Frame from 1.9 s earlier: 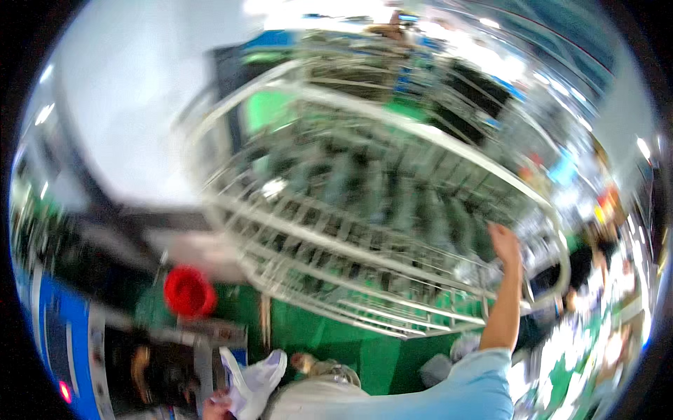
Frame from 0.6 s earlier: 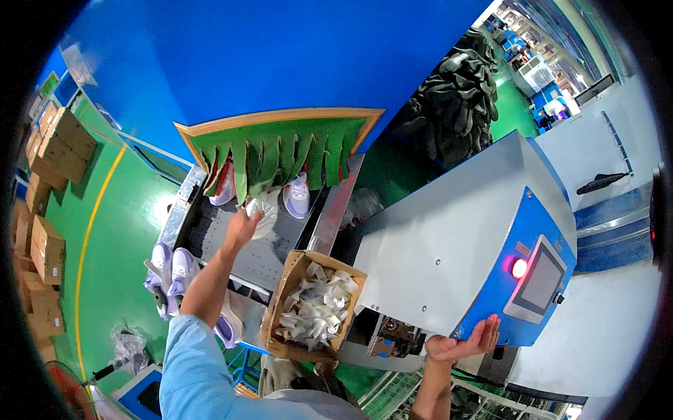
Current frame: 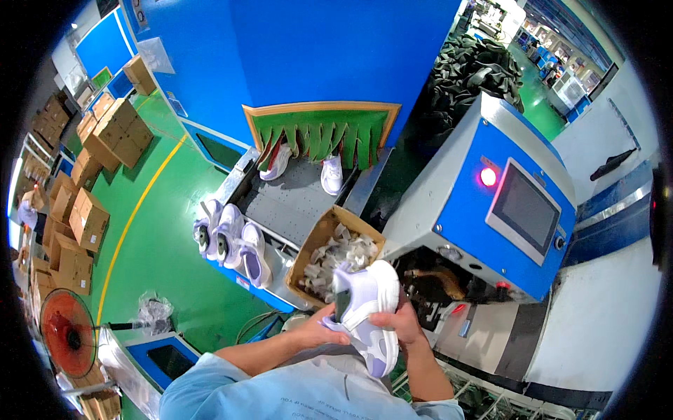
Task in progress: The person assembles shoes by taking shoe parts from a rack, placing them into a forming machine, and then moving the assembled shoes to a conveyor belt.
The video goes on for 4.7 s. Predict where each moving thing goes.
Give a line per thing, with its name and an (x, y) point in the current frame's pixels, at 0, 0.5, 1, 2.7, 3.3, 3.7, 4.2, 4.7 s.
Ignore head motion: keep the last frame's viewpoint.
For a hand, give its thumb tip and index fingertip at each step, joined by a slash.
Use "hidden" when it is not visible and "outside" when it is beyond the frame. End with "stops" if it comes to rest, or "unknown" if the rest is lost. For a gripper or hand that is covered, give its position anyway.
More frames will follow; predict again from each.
white and lavender sneaker: (253, 255) (253, 255) (253, 255) (253, 255) (253, 255) (253, 255) (253, 255) (231, 289)
white and lavender sneaker: (368, 315) (428, 360) (424, 358) (353, 350) (391, 376) (383, 373) (278, 250) (256, 306)
dark green shoe last: (343, 302) (434, 357) hidden (443, 332) hidden hidden hidden hidden
left hand: (348, 342)/(354, 304) (384, 370)/(383, 376) (390, 353)/(389, 345) (358, 341)/(359, 344) (380, 367)/(379, 365) (390, 359)/(382, 357) (263, 284)/(258, 279) (248, 328)/(243, 321)
right hand: (370, 319)/(380, 274) (433, 358)/(436, 333) (427, 353)/(448, 331) (404, 329)/(415, 316) unknown

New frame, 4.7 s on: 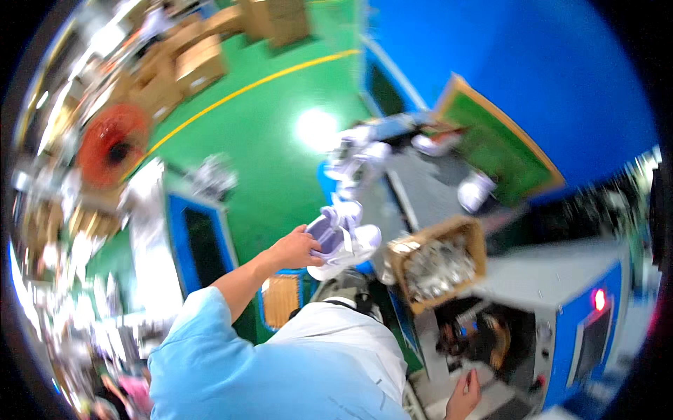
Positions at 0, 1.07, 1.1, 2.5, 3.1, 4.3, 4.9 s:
white and lavender sneaker: (433, 142) (433, 142) (433, 143) (442, 362) (429, 399) (483, 360) (393, 359)
left hand: (322, 265)/(320, 254) (418, 162)/(422, 148) (418, 150)/(421, 137) (442, 328)/(441, 324) (421, 373)/(426, 361) (437, 304)/(424, 308) (404, 349)/(398, 351)
right hand: (463, 379)/(473, 371) (538, 331)/(559, 332) (534, 333)/(556, 336) (457, 372)/(479, 362) (431, 401)/(446, 383) (471, 350)/(500, 359) (450, 358)/(448, 361)

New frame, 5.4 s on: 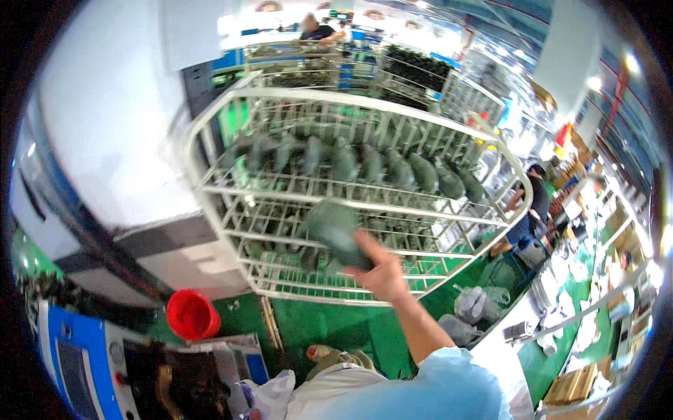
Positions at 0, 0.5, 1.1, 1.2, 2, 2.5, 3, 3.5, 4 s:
white and lavender sneaker: (268, 397) (282, 339) (288, 338) (282, 344) outside stops
white and lavender sneaker: outside outside outside outside outside outside outside outside (219, 395)
dark green shoe last: (339, 233) (484, 179) (486, 195) (482, 194) hidden hidden hidden (452, 196) hidden
left hand: (250, 400)/(249, 391) (258, 351)/(269, 341) (270, 355)/(276, 343) (265, 359)/(270, 347) outside outside outside outside (234, 411)/(240, 405)
right hand: (349, 270)/(358, 231) (487, 198)/(493, 183) (490, 196)/(491, 191) (485, 192)/(486, 189) (198, 357)/(182, 348) outside outside outside (237, 389)/(211, 382)

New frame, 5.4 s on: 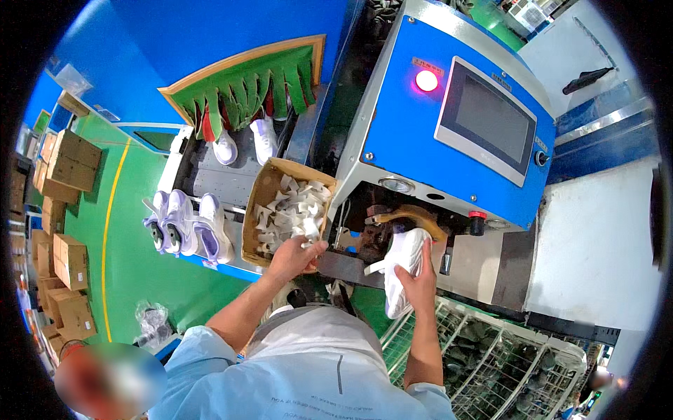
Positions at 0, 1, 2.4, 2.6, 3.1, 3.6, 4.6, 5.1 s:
white and lavender sneaker: (213, 228) (213, 228) hidden hidden hidden hidden (184, 351) hidden
white and lavender sneaker: (405, 268) (412, 274) (371, 335) (378, 334) (395, 329) (278, 248) (194, 357) hidden
dark green shoe last: hidden hidden (392, 259) (387, 262) (549, 379) hidden hidden hidden
left hand: (323, 247)/(312, 250) (383, 284)/(370, 289) (358, 297)/(364, 310) (363, 307)/(362, 308) (389, 291)/(386, 284) (220, 262)/(228, 243) (210, 369)/(203, 368) (205, 359)/(201, 358)
right hand: (399, 269)/(429, 239) (413, 270)/(442, 247) (382, 287)/(403, 281) (377, 266)/(382, 248) (535, 389)/(545, 372) (542, 373)/(535, 375) (386, 240)/(386, 230) (376, 214)/(378, 194)

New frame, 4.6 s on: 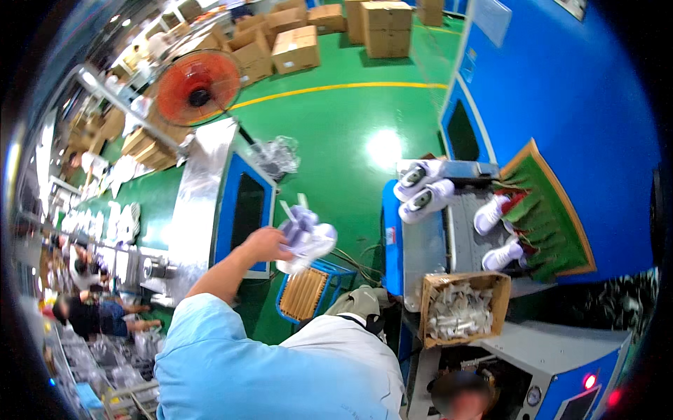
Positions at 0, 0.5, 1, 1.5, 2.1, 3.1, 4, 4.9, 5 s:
white and lavender sneaker: (503, 255) (503, 255) (497, 258) (498, 305) (485, 395) outside (461, 408) (384, 402) (387, 401)
left hand: (290, 259)/(284, 246) (291, 245)/(289, 238) (500, 269)/(503, 247) (513, 293)/(524, 272) (485, 358)/(490, 330) (415, 407)/(420, 399) (464, 334)/(451, 332) (407, 408)/(382, 411) (406, 404)/(386, 397)
right hand: (477, 398)/(480, 393) (509, 389)/(519, 383) (530, 392)/(547, 399) (538, 368)/(557, 379) (472, 407)/outside outside (460, 399)/(485, 416) (392, 419)/outside (416, 416)/(421, 417)

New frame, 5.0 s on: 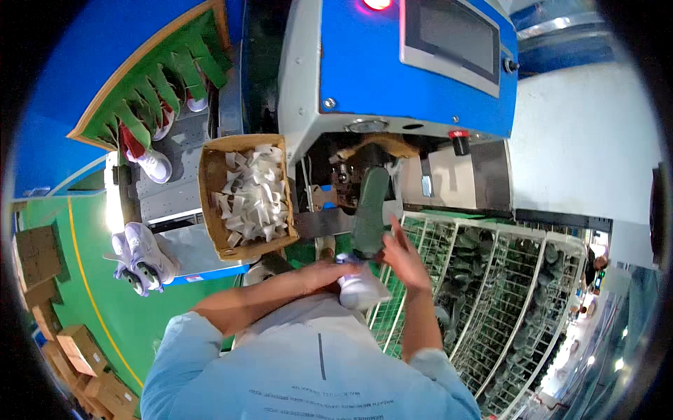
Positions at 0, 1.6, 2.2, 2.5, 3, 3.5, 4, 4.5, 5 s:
white and lavender sneaker: (361, 286) (168, 235) (172, 246) (174, 253) (174, 253) (174, 253) (174, 253) hidden hidden
white and lavender sneaker: (151, 163) (151, 163) (145, 169) (159, 174) (329, 241) (382, 263) (399, 223) (373, 187) (399, 197)
left hand: (363, 268)/(359, 277) (183, 266)/(179, 267) (160, 154)/(144, 159) (160, 184)/(168, 179) (321, 284)/(305, 243) (332, 252)/(333, 252) (355, 239)/(352, 233) (306, 228)/(304, 227) (284, 230)/(289, 222)
right hand: (382, 245)/(387, 224) (496, 223)/(491, 213) (356, 124)/(386, 86) (360, 126)/(384, 92) (334, 230)/(318, 210) (381, 256)/(376, 209) (395, 212)/(410, 175) (354, 180)/(370, 148) (365, 207)/(392, 178)

